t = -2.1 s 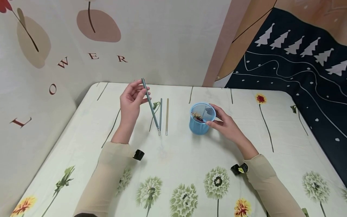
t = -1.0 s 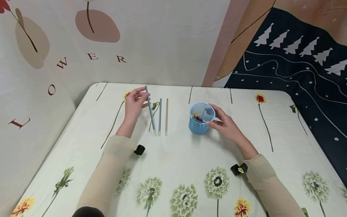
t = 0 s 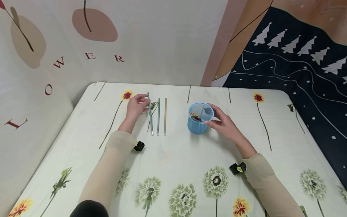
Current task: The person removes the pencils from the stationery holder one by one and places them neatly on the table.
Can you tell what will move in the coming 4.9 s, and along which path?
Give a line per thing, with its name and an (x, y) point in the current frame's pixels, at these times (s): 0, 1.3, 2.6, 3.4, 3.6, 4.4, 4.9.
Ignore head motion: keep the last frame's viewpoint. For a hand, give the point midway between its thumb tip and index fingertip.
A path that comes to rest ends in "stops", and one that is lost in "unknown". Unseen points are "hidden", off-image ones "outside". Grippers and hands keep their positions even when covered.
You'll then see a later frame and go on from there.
left hand: (144, 98) (147, 103) (150, 99) (158, 98) (162, 99) (174, 104) (181, 110)

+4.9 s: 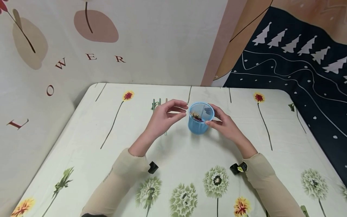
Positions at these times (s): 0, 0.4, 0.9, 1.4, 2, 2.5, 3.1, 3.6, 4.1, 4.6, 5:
red pencil: hidden hidden hidden hidden (195, 116) (190, 111) (183, 102) (173, 98) (164, 96) (155, 94) (150, 94)
left hand: (181, 110) (185, 114) (187, 116) (189, 116) (188, 113) (181, 105) (171, 96) (162, 91) (152, 88) (144, 85) (139, 83)

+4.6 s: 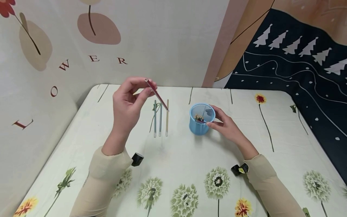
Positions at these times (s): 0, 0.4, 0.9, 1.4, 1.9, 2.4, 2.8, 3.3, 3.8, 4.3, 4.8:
red pencil: (157, 95) (152, 95) (148, 96) (145, 101) (144, 108) (145, 112) (146, 114) (148, 116) (148, 117) stops
left hand: (146, 86) (141, 84) (137, 84) (132, 85) (133, 90) (136, 95) (137, 96) (139, 101) (140, 103) stops

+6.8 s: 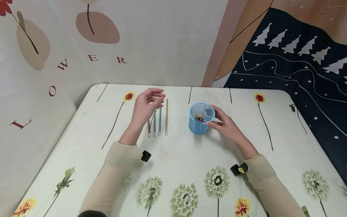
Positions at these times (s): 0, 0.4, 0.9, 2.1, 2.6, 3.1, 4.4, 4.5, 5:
teal pencil: hidden hidden hidden hidden hidden (196, 118) (173, 100) (171, 99) (162, 97)
left hand: (158, 95) (165, 98) (175, 104) (191, 118) (193, 120) (191, 117) (160, 92) (158, 91) (150, 88)

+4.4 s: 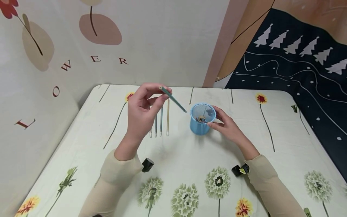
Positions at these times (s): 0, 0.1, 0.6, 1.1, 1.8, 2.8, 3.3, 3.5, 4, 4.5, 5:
teal pencil: (173, 100) (171, 99) (163, 97) (155, 97) (146, 101) (138, 106) (138, 109) (138, 109) (140, 112) (142, 114) (142, 116)
left hand: (161, 93) (159, 92) (151, 88) (144, 86) (134, 86) (126, 87) (126, 89) (127, 89) (129, 92) (132, 94) (133, 98)

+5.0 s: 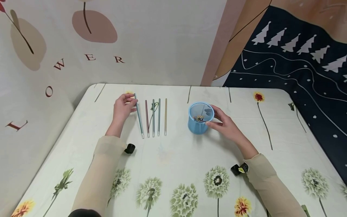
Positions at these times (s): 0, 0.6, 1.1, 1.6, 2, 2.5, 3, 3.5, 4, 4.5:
left hand: (130, 97) (132, 102) (134, 104) (135, 105) (132, 101) (135, 97) (144, 98) (158, 102) (175, 109) (187, 115)

